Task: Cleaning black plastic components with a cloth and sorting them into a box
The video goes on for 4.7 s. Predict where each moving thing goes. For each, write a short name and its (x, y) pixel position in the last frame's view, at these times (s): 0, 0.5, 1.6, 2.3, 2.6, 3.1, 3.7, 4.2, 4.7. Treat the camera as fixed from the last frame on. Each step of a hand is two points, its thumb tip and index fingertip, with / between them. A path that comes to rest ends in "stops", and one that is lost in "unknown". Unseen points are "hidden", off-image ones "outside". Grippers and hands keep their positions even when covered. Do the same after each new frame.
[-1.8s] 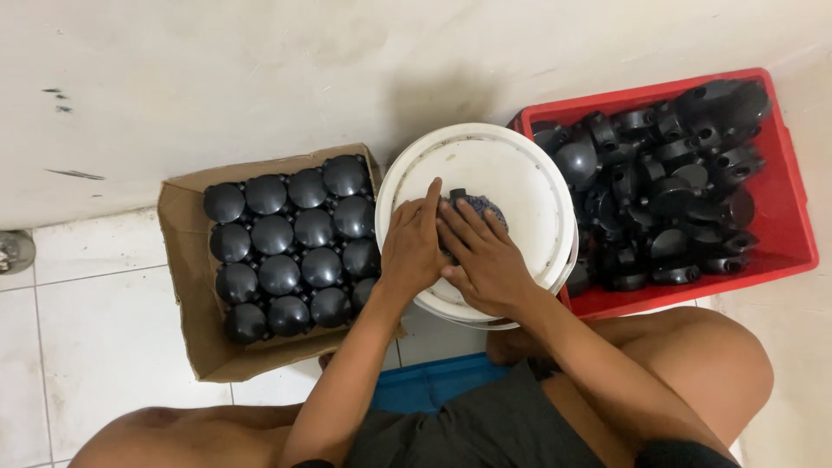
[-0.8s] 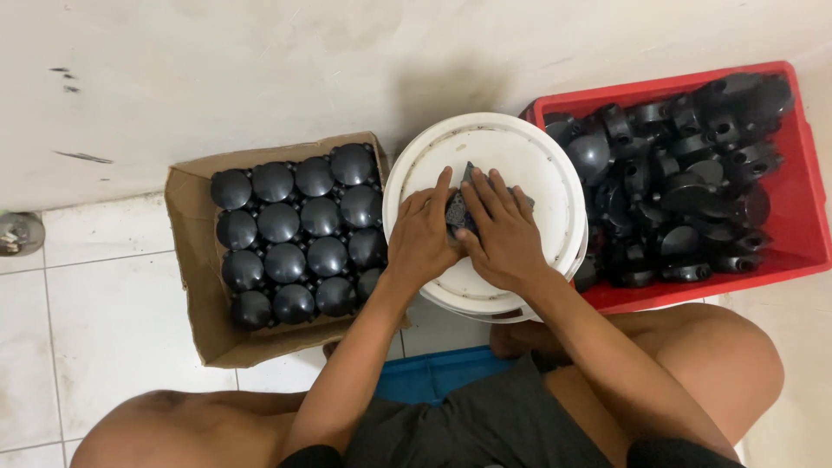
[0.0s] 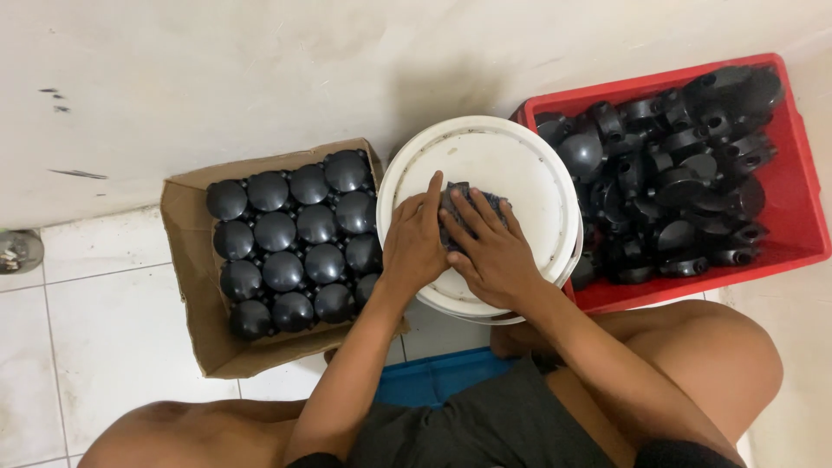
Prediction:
blue patterned cloth: (471, 208) (475, 203) (490, 215) (505, 242) (503, 238) (508, 254) (478, 203) (484, 208) (525, 202)
left hand: (452, 241)/(434, 174) (457, 241)/(436, 172) (470, 249)/(445, 175) (469, 248)/(447, 174) (470, 246)/(451, 176) (474, 246)/(457, 184) (460, 242)/(443, 169) (454, 247)/(463, 188) (436, 238)/(466, 194)
right hand: (444, 256)/(441, 214) (443, 241)/(448, 194) (492, 231)/(494, 205) (518, 210)/(517, 189) (499, 220)/(496, 197) (491, 226)/(502, 208) (457, 221)/(448, 193) (489, 223)/(480, 194) (561, 180)/(549, 172)

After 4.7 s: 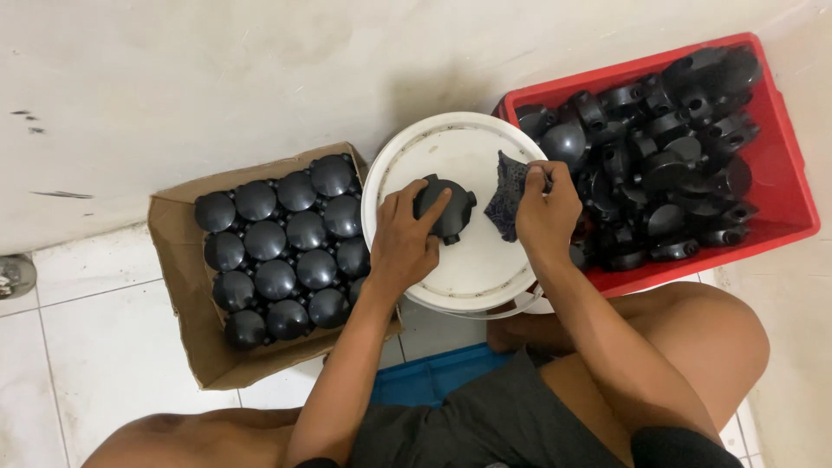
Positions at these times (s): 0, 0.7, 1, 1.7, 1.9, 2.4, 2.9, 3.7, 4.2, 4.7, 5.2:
blue patterned cloth: (508, 196) (467, 233) (467, 241) (459, 192) (463, 193) (474, 207) (500, 187) (492, 234) (488, 203) (488, 183) (447, 173)
left hand: (423, 238)/(450, 192) (447, 237)/(450, 189) (446, 239)/(452, 189) (446, 241)/(442, 176) (445, 242)/(441, 175) (444, 244)/(443, 178) (428, 241)/(459, 198) (434, 245)/(462, 202) (437, 235)/(456, 219) (438, 225)/(455, 216) (448, 231)/(457, 220)
right hand: (542, 172)/(530, 165) (480, 218)/(471, 184) (470, 217)/(472, 200) (472, 201)/(459, 176) (474, 199)/(462, 176) (482, 219)/(473, 206) (517, 174)/(520, 152) (472, 205)/(470, 184) (495, 183)/(493, 162) (501, 182)/(500, 156) (460, 175)/(452, 179)

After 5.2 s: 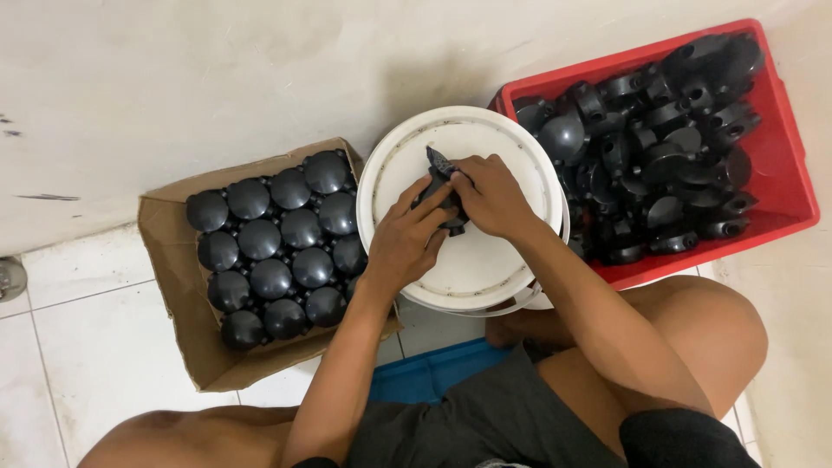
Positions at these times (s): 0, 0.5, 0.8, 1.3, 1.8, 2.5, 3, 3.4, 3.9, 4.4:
round black plastic junction box: (445, 203) (445, 197) (451, 198) (446, 200) (411, 183) (409, 184) (412, 187) (413, 184) (420, 177) (442, 200)
blue patterned cloth: (443, 169) (470, 180) (478, 197) (507, 201) (462, 180) (455, 167) (462, 266) (500, 209) (518, 191) (458, 186)
left hand: (445, 229)/(455, 217) (448, 228)/(457, 213) (451, 229)/(459, 212) (448, 229)/(450, 200) (421, 213)/(387, 170) (419, 210)/(386, 171) (418, 211)/(388, 173) (421, 212)/(390, 173) (406, 194)/(398, 162) (434, 203)/(428, 161)
right hand: (456, 171)/(448, 175) (477, 196)/(471, 209) (477, 216)/(467, 232) (529, 190)/(521, 181) (446, 224)/(436, 202) (457, 207)/(449, 179) (484, 263)/(472, 267) (502, 212)/(523, 205) (508, 197)/(519, 170) (469, 206)/(465, 159)

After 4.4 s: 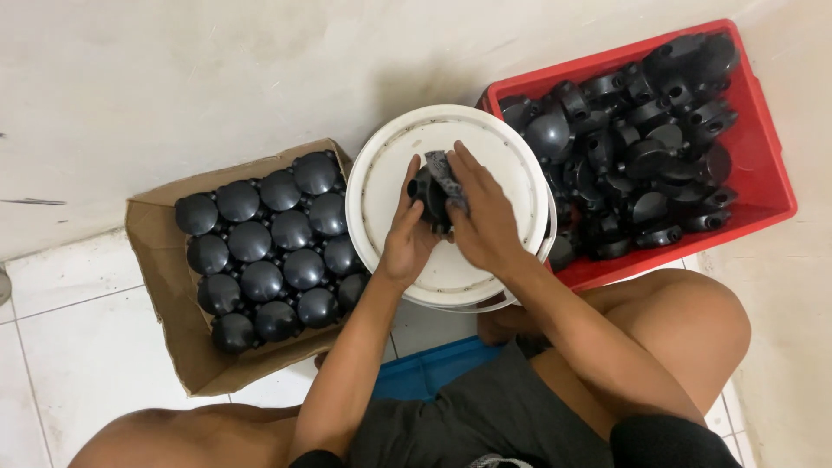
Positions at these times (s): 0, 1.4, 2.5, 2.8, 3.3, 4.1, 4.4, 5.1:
round black plastic junction box: (429, 195) (436, 183) (429, 186) (402, 195) (306, 210) (333, 266) stops
blue patterned cloth: (446, 182) (442, 208) (474, 197) (483, 202) stops
left hand: (420, 197)/(415, 156) (413, 192)/(413, 159) (402, 190)/(397, 164) (395, 191)/(378, 171) (283, 217)/(282, 190) (330, 268)/(325, 263) stops
right hand: (455, 200)/(450, 153) (433, 234)/(448, 185) (459, 217)/(470, 158) (416, 234)/(426, 195) (332, 227)/(347, 188) (336, 285)/(353, 262) (330, 285)/(348, 260) (327, 295)/(339, 264)

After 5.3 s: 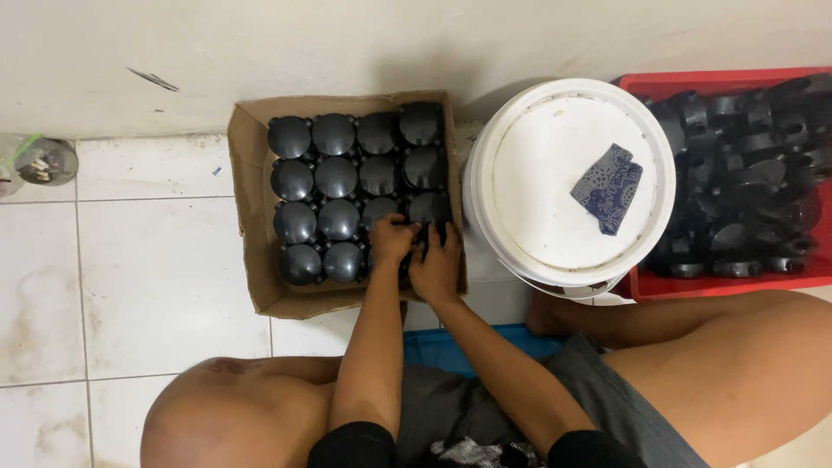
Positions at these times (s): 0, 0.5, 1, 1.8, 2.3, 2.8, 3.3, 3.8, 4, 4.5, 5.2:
pile of black plastic parts: (744, 179) (744, 179) (744, 179) (744, 179) (744, 179) (744, 179) (740, 189) (712, 193) (718, 190) (733, 186) (748, 178)
left hand: (419, 225)/(403, 220) (420, 222)/(405, 218) (423, 227)/(407, 220) (419, 133)/(432, 139) (739, 168)/(718, 186) outside/(818, 145) (787, 142)/(829, 97) (755, 181)/(780, 125) (746, 178)/(782, 125) (723, 228)/(730, 182) (684, 236)/(681, 212)
right hand: (421, 250)/(434, 224) (421, 251)/(432, 222) (425, 247)/(433, 222) (481, 179)/(476, 205) outside outside outside outside/(819, 176) (802, 167)/(781, 167) (720, 220)/(730, 210) (698, 254)/(704, 253)

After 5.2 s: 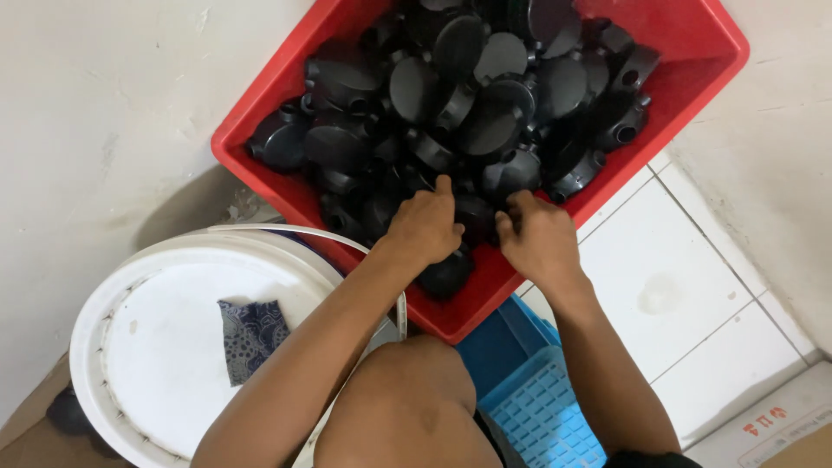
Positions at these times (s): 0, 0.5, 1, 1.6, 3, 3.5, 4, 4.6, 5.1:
blue patterned cloth: (252, 338) (252, 338) (252, 338) (252, 338) (214, 356) (159, 445) (156, 435) (163, 432) (154, 420)
round black plastic junction box: (474, 217) (474, 218) (432, 239) (94, 439) (170, 420) (182, 430) (172, 434) (181, 427) (166, 435)
left hand: (454, 226)/(442, 186) (451, 210)/(441, 190) (394, 263)/(389, 231) (70, 465)/(46, 442) (219, 429)/(106, 419) (209, 431)/(113, 409) (208, 441)/(96, 421) (218, 431)/(106, 412) (211, 441)/(93, 424)
right hand: (495, 218)/(505, 204) (496, 220)/(497, 203) (467, 280)/(477, 254) (159, 456)/(135, 415) (215, 350)/(211, 331) outside/(169, 461) outside/(151, 443) outside/(158, 452) outside/(139, 434)

